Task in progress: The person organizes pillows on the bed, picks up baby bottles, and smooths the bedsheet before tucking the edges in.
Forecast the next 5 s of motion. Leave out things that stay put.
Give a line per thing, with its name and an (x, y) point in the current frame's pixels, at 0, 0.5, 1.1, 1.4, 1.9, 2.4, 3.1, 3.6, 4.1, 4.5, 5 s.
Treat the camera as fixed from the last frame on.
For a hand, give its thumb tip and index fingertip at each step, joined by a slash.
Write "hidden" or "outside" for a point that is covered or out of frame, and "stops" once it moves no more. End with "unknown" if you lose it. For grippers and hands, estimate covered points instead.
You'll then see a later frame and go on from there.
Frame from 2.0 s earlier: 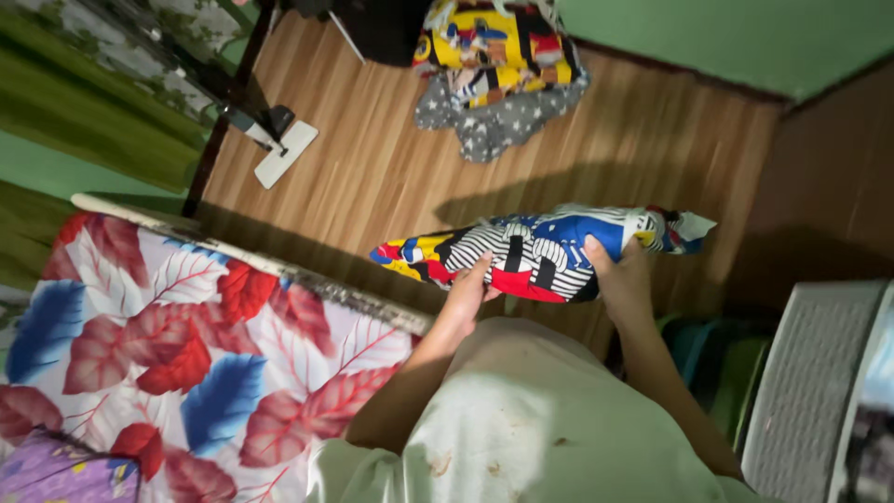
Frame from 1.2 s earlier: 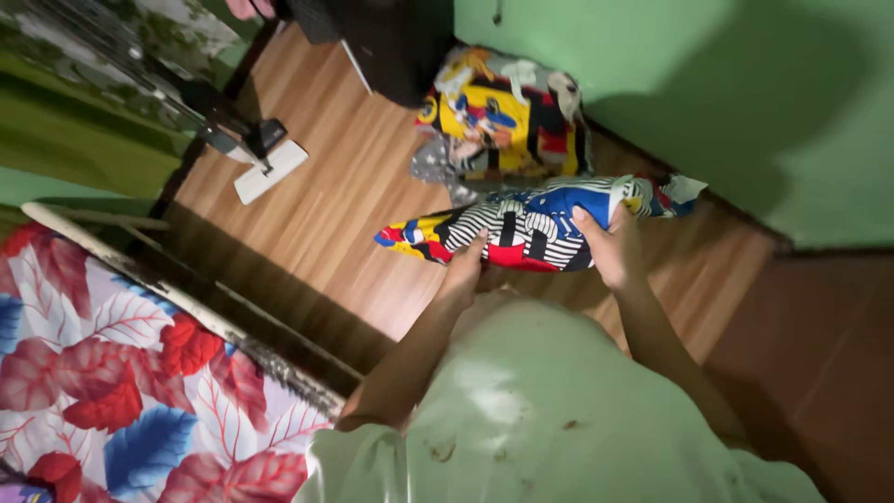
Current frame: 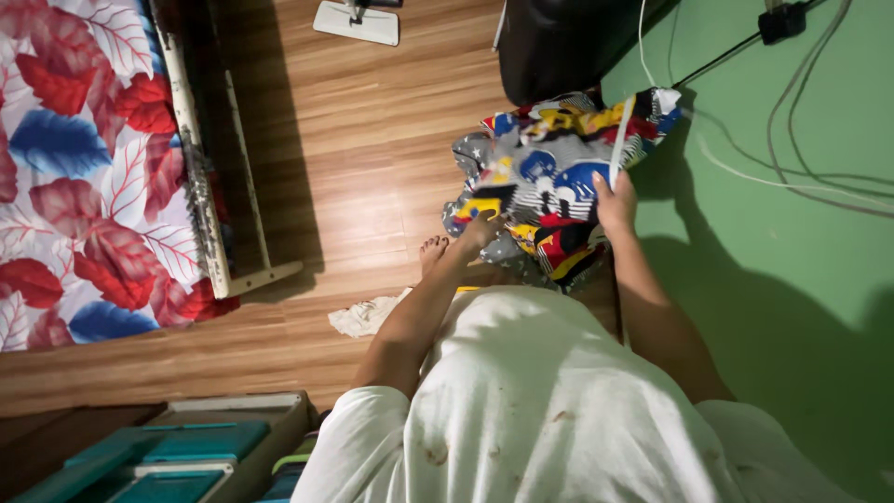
striped yellow and blue cartoon pillow: (566, 175) (561, 192) (539, 196) (539, 196) (539, 196) hidden hidden hidden hidden hidden hidden
left hand: (508, 211)/(503, 211) (509, 215)/(513, 209) (484, 230)/(488, 224) (422, 246)/(428, 238) (294, 327)/(299, 314) (170, 379)/(174, 364) (40, 415)/(43, 402) outside outside outside outside
right hand: (593, 173)/(603, 173) (627, 199)/(642, 192) (521, 216)/(516, 209) (457, 230)/(445, 218) (307, 287)/(303, 279) (198, 318)/(194, 314) (16, 383)/(21, 382) outside outside outside outside

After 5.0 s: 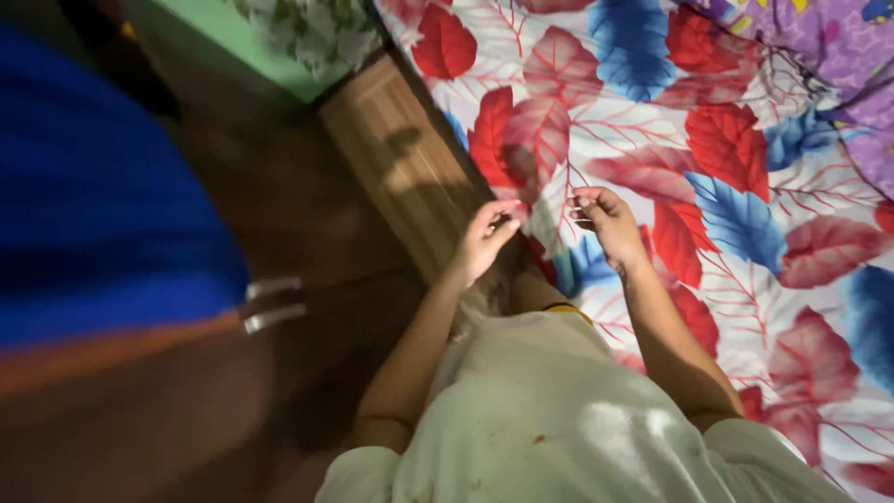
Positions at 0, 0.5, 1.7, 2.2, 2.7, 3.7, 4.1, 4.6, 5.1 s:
long purple pony pillow: (831, 56) (831, 56) (752, 9) outside (746, 24) (768, 205) (779, 323) (861, 450) outside
left hand: (514, 224)/(514, 207) (536, 112)/(533, 89) (576, 12)/(580, 5) (600, 4)/outside (617, 14)/(607, 49) (594, 193)/(581, 201) (649, 305)/(634, 302) (847, 502)/(815, 485) outside
right hand: (584, 200)/(576, 195) (630, 57)/(624, 58) (650, 4)/(635, 8) outside (662, 59)/(644, 58) (704, 365)/(708, 350) outside outside outside

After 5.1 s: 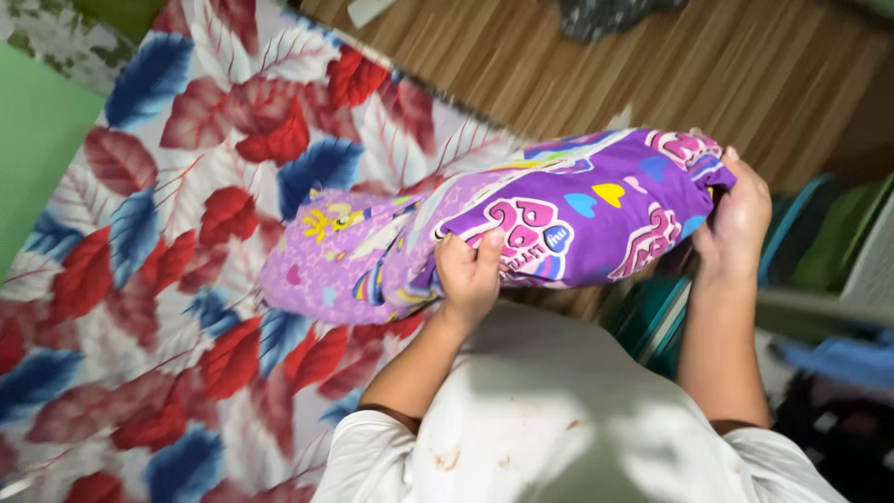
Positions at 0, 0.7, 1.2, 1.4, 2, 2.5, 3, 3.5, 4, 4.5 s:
long purple pony pillow: (482, 224) (540, 147) (574, 72) (589, 46) outside outside outside outside outside outside
left hand: (495, 232)/(498, 227) outside outside outside outside outside outside outside outside outside
right hand: (734, 151)/(704, 141) outside outside outside outside outside outside outside outside outside

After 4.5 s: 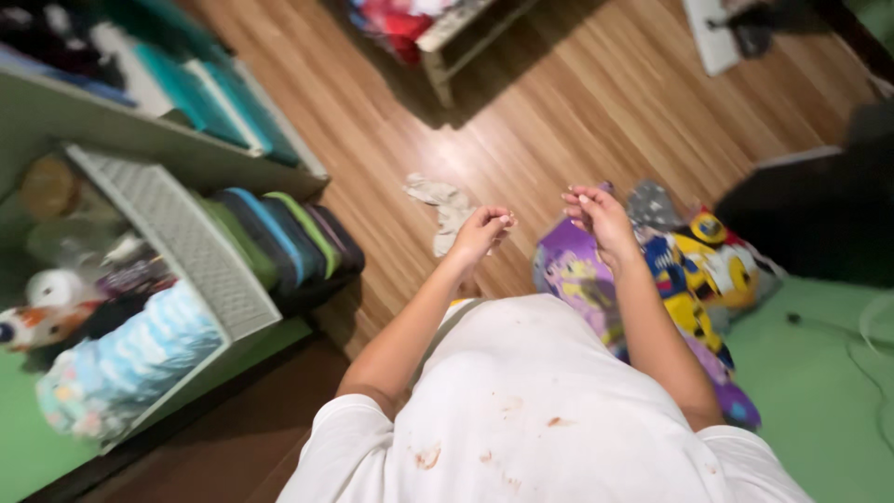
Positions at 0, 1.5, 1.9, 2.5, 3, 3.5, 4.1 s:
left hand: (503, 219)/(507, 217) outside outside outside outside outside outside
right hand: (584, 197)/(576, 191) outside outside outside outside outside outside

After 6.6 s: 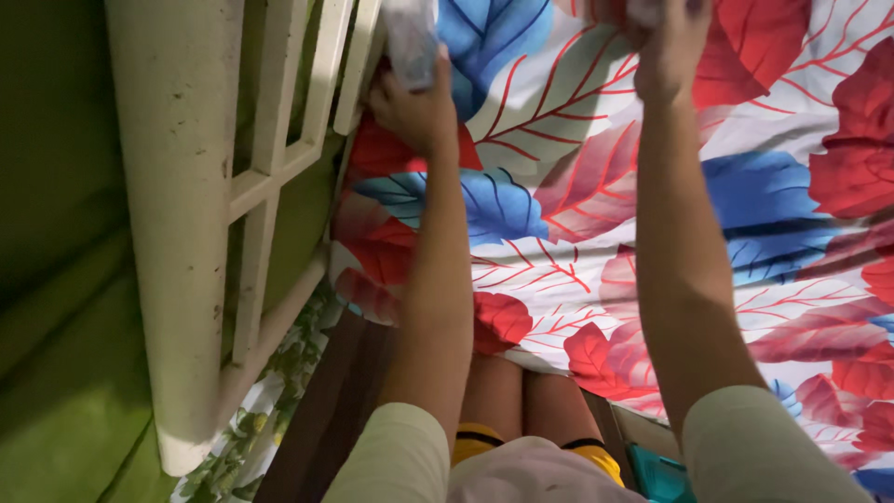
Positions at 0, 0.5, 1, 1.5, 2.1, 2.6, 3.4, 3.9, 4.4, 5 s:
red, black and yellow cartoon pillow: hidden hidden hidden hidden hidden hidden (666, 218) outside outside outside
clear baby bottle with white collar: (647, 11) (649, 51) (709, 23) outside outside (743, 73) (733, 412) outside outside outside
clear baby bottle with pale collar: (412, 39) (549, 107) (620, 72) (617, 55) (616, 52) (621, 96) (657, 411) outside hidden hidden
left hand: (448, 56)/(396, 69) (562, 139)/(511, 113) (601, 99)/(562, 52) outside (653, 4)/outside outside (619, 353)/(585, 352) outside outside outside
right hand: outside (665, 84)/(632, 44) (744, 34)/outside (729, 19)/outside (730, 8)/outside (742, 102)/(709, 70) (700, 473)/(714, 389) outside outside outside

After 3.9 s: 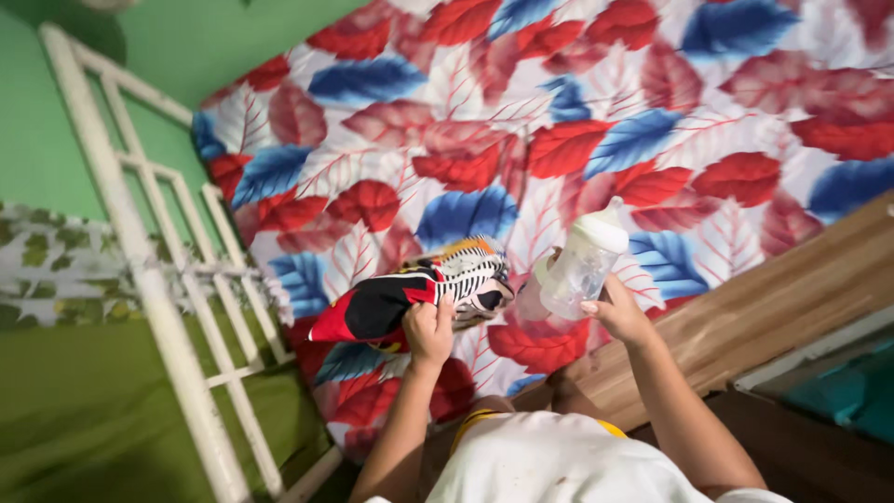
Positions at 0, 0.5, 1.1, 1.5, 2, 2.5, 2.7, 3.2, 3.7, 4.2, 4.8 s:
red, black and yellow cartoon pillow: (419, 293) (624, 275) (873, 190) outside outside outside outside outside outside outside outside
clear baby bottle with white collar: (584, 263) (795, 258) outside outside outside outside outside outside outside outside outside
clear baby bottle with pale collar: (539, 291) hidden hidden hidden hidden outside outside hidden hidden hidden hidden
left hand: (448, 296)/(448, 311) (644, 267)/(637, 282) outside/(885, 214) outside outside outside outside outside outside outside outside
right hand: (587, 304)/(573, 265) (803, 315)/(772, 256) outside outside outside outside outside outside outside outside outside

